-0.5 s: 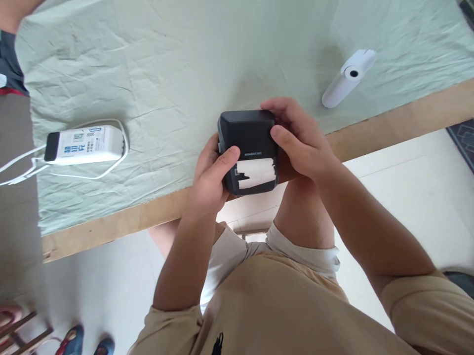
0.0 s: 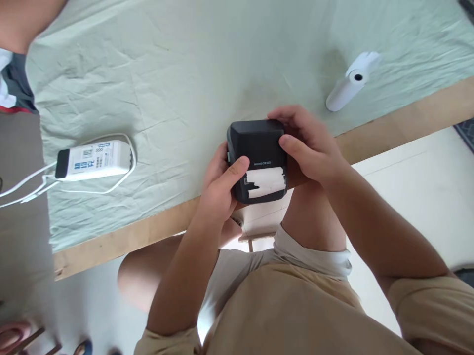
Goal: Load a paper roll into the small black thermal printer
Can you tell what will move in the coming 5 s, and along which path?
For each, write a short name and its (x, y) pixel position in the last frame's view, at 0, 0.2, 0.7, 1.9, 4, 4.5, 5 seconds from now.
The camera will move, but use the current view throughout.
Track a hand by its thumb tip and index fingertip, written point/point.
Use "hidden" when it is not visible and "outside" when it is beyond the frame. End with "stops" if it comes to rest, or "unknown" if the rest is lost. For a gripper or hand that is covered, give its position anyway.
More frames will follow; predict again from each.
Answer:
small black thermal printer: (257, 161) (259, 154) (261, 157) (250, 152) (243, 148) stops
thin paper roll with wide black core: hidden hidden hidden hidden (305, 104) (299, 106) (287, 106)
left hand: (248, 145)/(251, 139) (249, 142)/(254, 141) (244, 136)/(255, 142) (216, 139)/(233, 139) (219, 139)/(231, 146) (223, 140)/(234, 144) (223, 137)/(237, 142)
right hand: (274, 135)/(263, 121) (274, 132)/(265, 118) (275, 129)/(267, 122) (265, 166)/(256, 116) (314, 98)/(302, 98) (285, 128)/(289, 111) (348, 85)/(371, 61)

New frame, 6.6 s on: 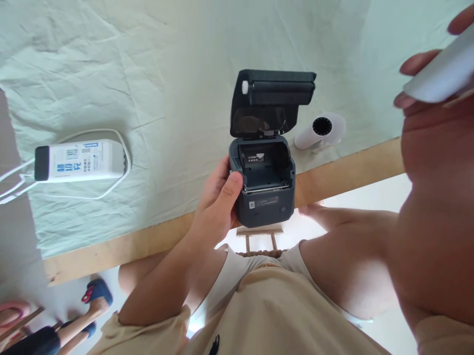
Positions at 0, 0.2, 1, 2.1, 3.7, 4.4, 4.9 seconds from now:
small black thermal printer: (263, 173) (262, 178) (262, 179) (264, 181) (268, 179) (266, 182) (265, 182)
white paper roll with narrow core: hidden (300, 152) (265, 165) (268, 174) hidden hidden hidden
left hand: (243, 162)/(248, 153) (242, 166)/(245, 153) (251, 176)/(249, 158) (252, 179)/(254, 156) (276, 213)/(252, 163) (257, 184)/(256, 160) (260, 181)/(254, 158)

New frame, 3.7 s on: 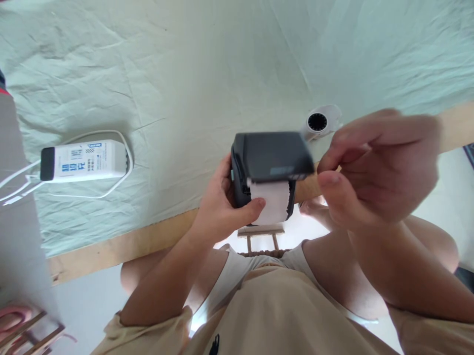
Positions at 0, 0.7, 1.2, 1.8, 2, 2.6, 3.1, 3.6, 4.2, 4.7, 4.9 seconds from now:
thin paper roll with wide black core: (317, 124) (317, 124) (317, 124) (317, 124) (317, 124) (317, 124) (317, 124) (317, 124) (314, 125) (316, 134) (319, 132)
white paper roll with narrow core: hidden hidden hidden hidden hidden (267, 178) (458, 68) (364, 98) (372, 98) stops
left hand: (274, 206)/(250, 159) (255, 178)/(253, 156) (257, 174)/(252, 154) (226, 153)/(244, 164) (233, 151)/(244, 163) (247, 165)/(253, 161) (249, 167)/(253, 164) (256, 163)/(253, 163) stops
right hand: (298, 175)/(316, 158) (277, 174)/(311, 180) (277, 175)/(310, 166) (276, 188)/(301, 172) (282, 182)/(314, 173) (275, 171)/(261, 163) (456, 45)/(446, 34) (340, 114)/(364, 79) (308, 137)/(309, 116) (300, 141)/(304, 125) (302, 141)/(313, 121)

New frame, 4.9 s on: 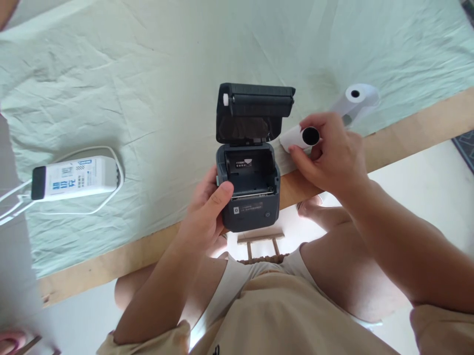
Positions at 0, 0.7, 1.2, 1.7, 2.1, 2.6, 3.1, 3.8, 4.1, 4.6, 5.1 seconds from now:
thin paper roll with wide black core: (301, 138) (298, 136) (303, 135) (270, 186) (245, 172) (252, 185) hidden hidden hidden hidden hidden
left hand: (237, 173)/(239, 170) (238, 174)/(238, 169) (240, 175)/(239, 173) (238, 174)/(240, 168) (234, 177)/(238, 169) (254, 202)/(230, 156) (256, 198)/(232, 157) (245, 182)/(237, 162) (248, 182)/(237, 163) (246, 182)/(236, 163) (213, 162)/(234, 166)
right hand: (287, 147)/(295, 127) (295, 148)/(290, 121) (289, 148)/(289, 113) (269, 174)/(261, 164) (253, 175)/(261, 185) (277, 187)/(272, 171) (271, 184)/(263, 141) (264, 188)/(257, 144) stops

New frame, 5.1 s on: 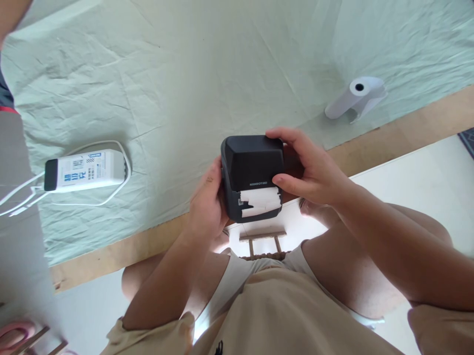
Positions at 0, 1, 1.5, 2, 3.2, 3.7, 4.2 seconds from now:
thin paper roll with wide black core: hidden hidden (253, 164) (288, 137) (308, 121) stops
white paper roll with narrow core: (347, 100) (347, 100) (347, 100) (347, 100) (347, 100) (301, 129) (255, 158)
left hand: (218, 154)/(238, 159) (231, 154)/(235, 165) (224, 149)/(233, 163) (229, 154)/(240, 159) (233, 152)/(239, 163) (244, 161)/(241, 160) (250, 172)/(243, 158)
right hand: (268, 179)/(259, 139) (264, 193)/(258, 138) (266, 135)/(278, 142) (291, 142)/(280, 112) (347, 106)/(366, 59) unknown

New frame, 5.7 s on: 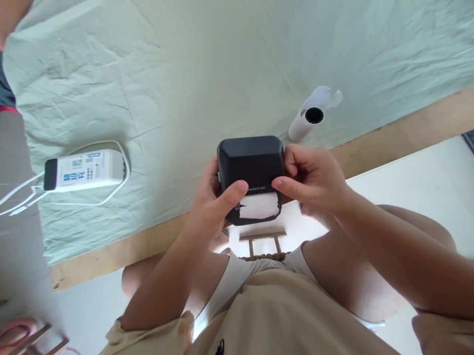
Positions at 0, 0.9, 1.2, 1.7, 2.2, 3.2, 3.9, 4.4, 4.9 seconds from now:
white paper roll with narrow core: hidden hidden hidden hidden hidden (252, 173) (428, 62) (359, 94) (359, 94)
left hand: (251, 176)/(240, 157) (248, 179)/(244, 157) (245, 178)/(241, 154) (212, 151)/(236, 155) (214, 156)/(233, 162) (216, 156)/(233, 168) (227, 160)/(238, 163) (227, 159)/(236, 164) (228, 161)/(239, 161)
right hand: (261, 188)/(303, 177) (263, 184)/(299, 177) (264, 185)/(299, 176) (266, 174)/(292, 177) (264, 187)/(284, 172) (261, 170)/(254, 164) (390, 59)/(403, 62) (334, 107)/(341, 90) (300, 137)/(299, 121)

